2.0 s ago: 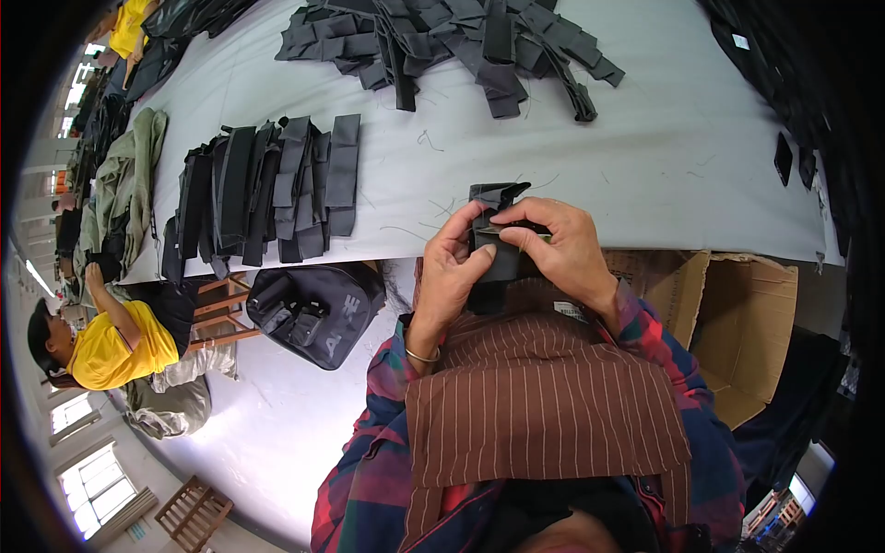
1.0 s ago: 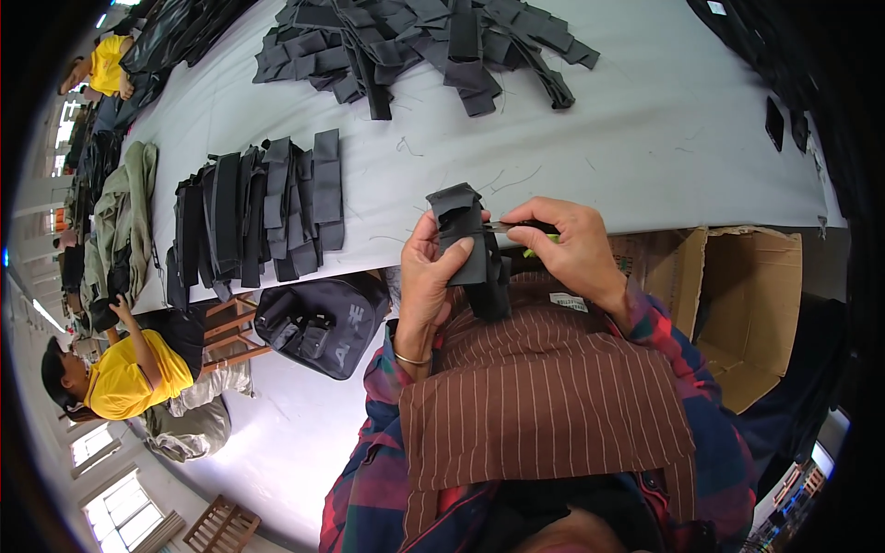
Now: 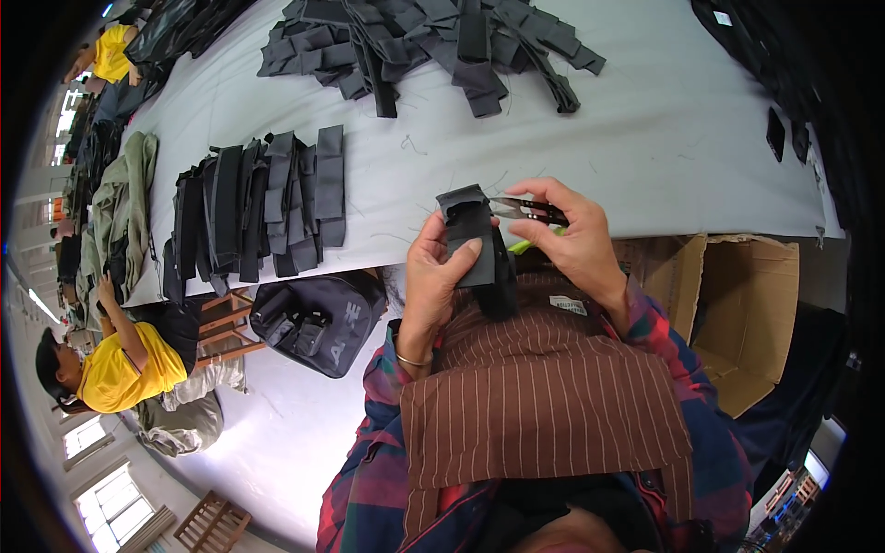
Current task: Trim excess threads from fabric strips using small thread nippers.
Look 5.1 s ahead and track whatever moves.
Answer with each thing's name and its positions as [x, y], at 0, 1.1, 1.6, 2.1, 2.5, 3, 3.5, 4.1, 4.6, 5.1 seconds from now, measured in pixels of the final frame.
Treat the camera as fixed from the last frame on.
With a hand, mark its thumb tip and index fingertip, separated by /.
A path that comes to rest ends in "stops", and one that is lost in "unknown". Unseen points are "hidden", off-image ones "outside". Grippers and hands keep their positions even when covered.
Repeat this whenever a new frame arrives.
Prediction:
thread nippers with green ribbon: [531, 210] [504, 240] [511, 212] [510, 218] [504, 214] [505, 199] [488, 217] [522, 224] [483, 248] [516, 233]
dark gray fabric strip: [478, 250] [469, 233] [473, 238] [475, 242] [489, 247] [491, 250] [487, 250] [451, 205] [443, 199] [446, 205]
left hand: [480, 241]/[473, 205] [459, 215]/[470, 224] [455, 224]/[465, 238] [461, 227]/[470, 243] [474, 234]/[478, 250] [476, 239]/[478, 255] [472, 237]/[475, 254] [464, 240]/[447, 239] stops
right hand: [514, 221]/[513, 203] [505, 242]/[488, 226] [527, 214]/[517, 203] [525, 219]/[518, 211] [511, 218]/[504, 203] [499, 214]/[492, 185] [501, 221]/[498, 206] [520, 228]/[509, 206] [498, 253]/[498, 239] [505, 242]/[507, 230]

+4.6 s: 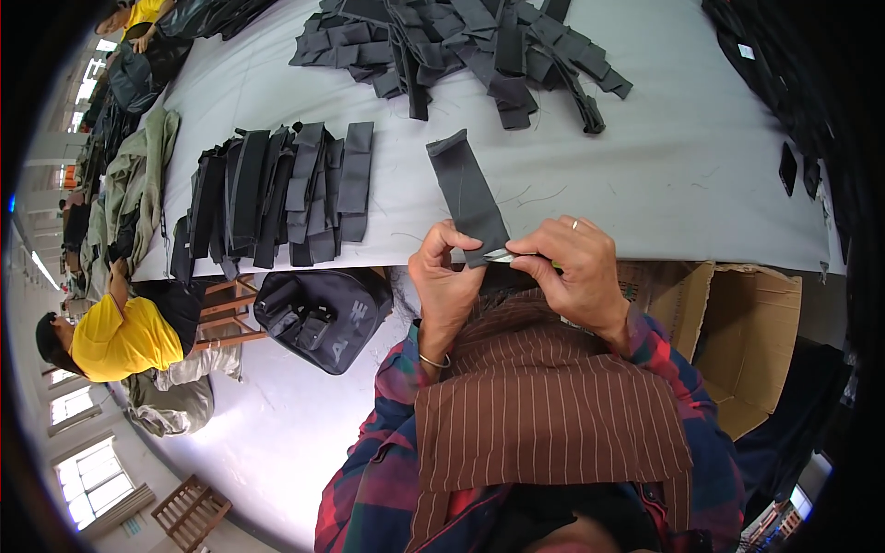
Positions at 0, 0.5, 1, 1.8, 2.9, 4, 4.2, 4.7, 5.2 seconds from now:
thread nippers with green ribbon: [506, 256] [539, 244] [539, 222] [512, 273] [503, 233] [546, 201] [529, 217] stops
dark gray fabric strip: [470, 205] [473, 211] [484, 215] [477, 217] [487, 217] [459, 207] [457, 209] [456, 209] [493, 189]
left hand: [491, 247]/[474, 244] [493, 247]/[472, 246] [495, 251]/[478, 247] [471, 241]/[473, 225] [492, 252]/[491, 235] [449, 249]/[452, 221] [444, 258]/[459, 226] [431, 256]/[448, 226] [483, 258]/[491, 236]
right hand: [520, 261]/[521, 248] [528, 252]/[531, 241] [518, 238]/[515, 209] [515, 274]/[502, 263] [509, 238]/[512, 225] [526, 207]/[511, 198] [507, 223]/[492, 206] [501, 234]/[491, 221] [500, 222]/[503, 191]

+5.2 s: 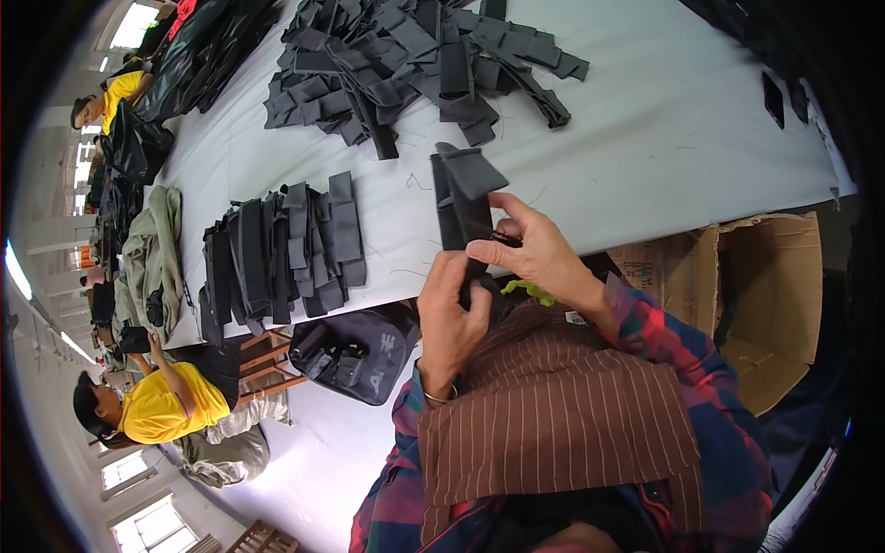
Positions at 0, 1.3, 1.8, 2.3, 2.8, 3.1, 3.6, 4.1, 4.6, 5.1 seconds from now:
thread nippers with green ribbon: [506, 239] [532, 238] [519, 245] [521, 236] hidden hidden hidden [550, 189] [540, 204] [580, 180]
dark gray fabric strip: [465, 214] [472, 237] [474, 241] [472, 239] [472, 239] [471, 238] [470, 238] [435, 247] [218, 297] [217, 275]
left hand: [472, 281]/[474, 260] [480, 229]/[467, 210] [480, 232]/[467, 212] [477, 234]/[465, 210] [478, 236]/[464, 210] [478, 235]/[462, 212] [474, 237]/[462, 212] [443, 247]/[412, 211] [248, 262]/[229, 259] [487, 222]/[466, 184]
right hand: [474, 247]/[476, 213] [535, 247]/[531, 230] [529, 250]/[519, 238] [529, 241]/[524, 232] [513, 247]/[501, 239] [509, 248]/[506, 245] [508, 248]/[501, 244] [557, 194]/[545, 181] [546, 206]/[538, 195] [581, 184]/[568, 174]

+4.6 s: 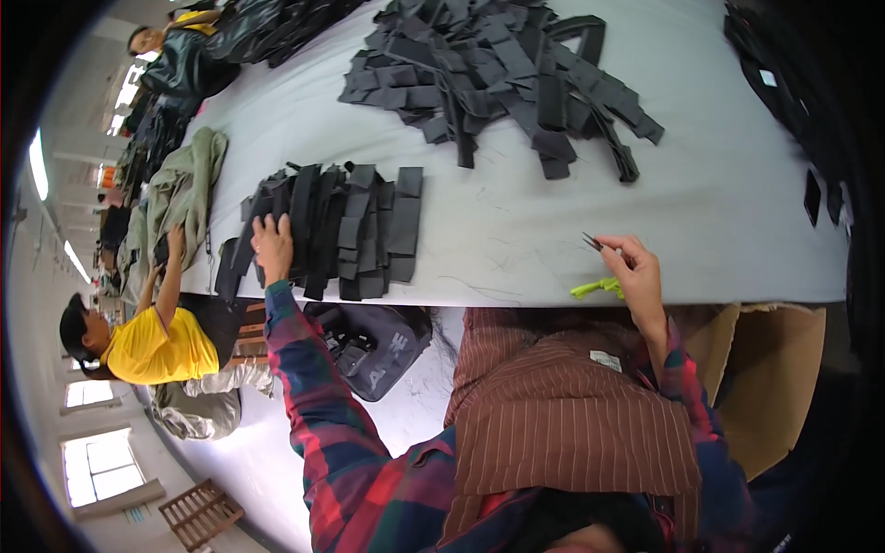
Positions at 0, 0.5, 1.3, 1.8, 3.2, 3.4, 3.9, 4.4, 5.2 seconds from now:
thread nippers with green ribbon: [600, 247] [640, 236] [632, 238] [632, 238] [642, 244] [641, 243] [629, 247] stops
dark gray fabric strip: [246, 246] [253, 225] stops
dark gray fabric strip: [552, 97] [552, 97] [552, 97] [552, 97] [560, 76] [559, 69] [554, 59] [546, 140] [530, 145]
left hand: [287, 221]/[268, 213] [542, 250]/[533, 209] [576, 275]/[584, 267] [537, 170]/[546, 158] [574, 121]/[547, 107] [569, 99]/[537, 81] [567, 96]/[540, 75] [559, 148]/[546, 139] [528, 132]/[528, 118]
right hand: [605, 251]/[600, 238] [642, 240]/[631, 228] [631, 244]/[624, 227] [628, 243]/[625, 227] [641, 250]/[637, 237] [641, 249]/[637, 237] [630, 254]/[627, 241] stops

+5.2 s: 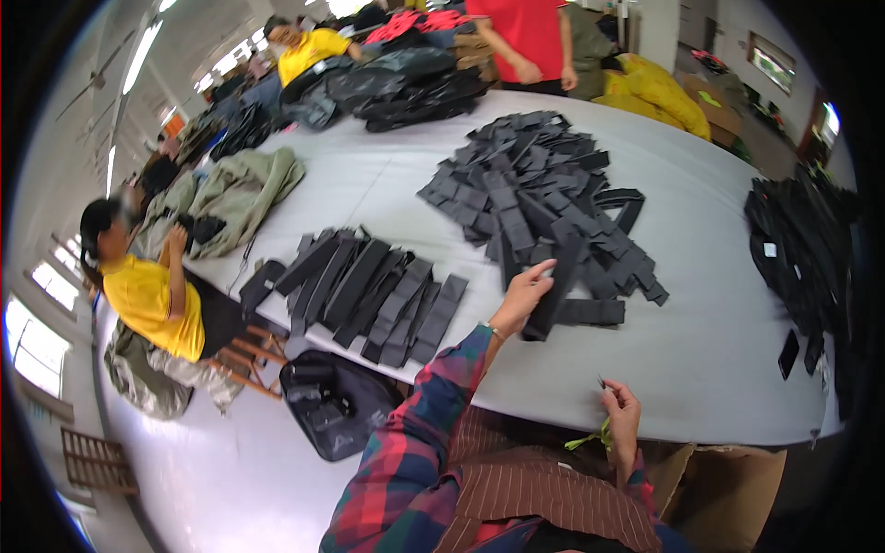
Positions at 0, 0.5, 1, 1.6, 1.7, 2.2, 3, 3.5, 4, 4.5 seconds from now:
thread nippers with green ribbon: [607, 388] [607, 387] [606, 386] [610, 387] [608, 388] [618, 370] [588, 375] [577, 382] [574, 380] [598, 388]
dark gray fabric strip: [509, 212] [509, 212] [509, 212] [507, 209] [505, 210] [604, 208] [529, 354] [522, 352] stops
dark gray fabric strip: [507, 263] [507, 263] [507, 263] [507, 263] [510, 261] [525, 252] [525, 260] stops
left hand: [551, 278]/[554, 266] [469, 271]/[470, 258] [485, 286]/[491, 274] [523, 251]/[493, 224] [522, 257]/[484, 228] [618, 256]/[601, 221] [526, 355]/[521, 324] [345, 267]/[353, 259] [390, 305]/[391, 306] [472, 358]/[473, 349]
right hand: [602, 393]/[602, 383] [604, 391]/[604, 380] [600, 393]/[601, 376] [604, 393]/[606, 379] [602, 397]/[604, 383] [613, 379]/[614, 363] [576, 382]/[577, 365] [569, 387]/[571, 373] [565, 385]/[566, 371] [592, 395]/[592, 380]

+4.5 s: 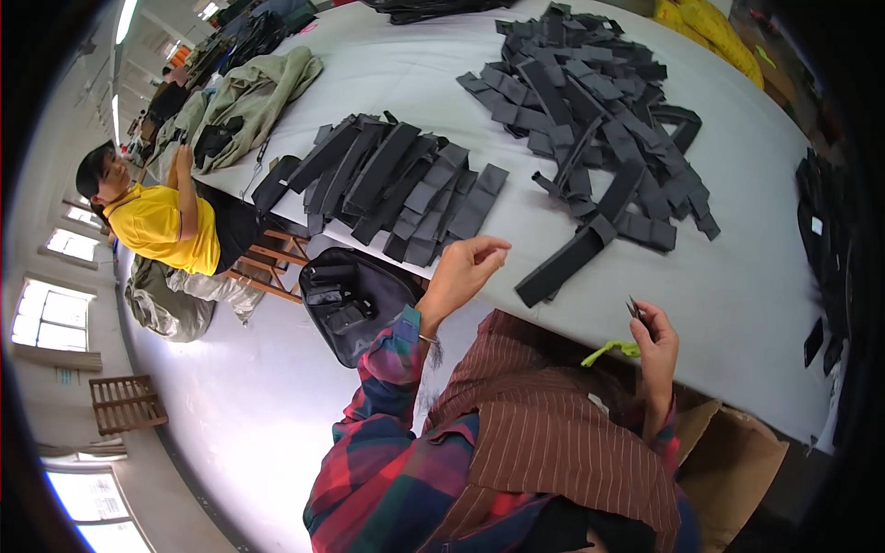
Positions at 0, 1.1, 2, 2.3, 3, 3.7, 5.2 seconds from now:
thread nippers with green ribbon: [640, 317] [623, 313] [487, 242] [426, 203] [399, 188] [387, 198] [605, 279]
dark gray fabric strip: [566, 261] [566, 261] [566, 261] [566, 261] [566, 261] hidden [497, 262]
left hand: [507, 262]/[508, 252] [392, 219]/[374, 222] [350, 203]/[354, 207] [339, 191]/[345, 190] [330, 205]/[337, 202] [330, 205]/[337, 205] [471, 233]/[505, 220]
right hand: [633, 323]/[635, 306] [616, 319]/[619, 304] [480, 253]/[474, 235] [424, 212]/[420, 194] [397, 197]/[398, 185] [393, 198]/[390, 191] [596, 284]/[597, 267]

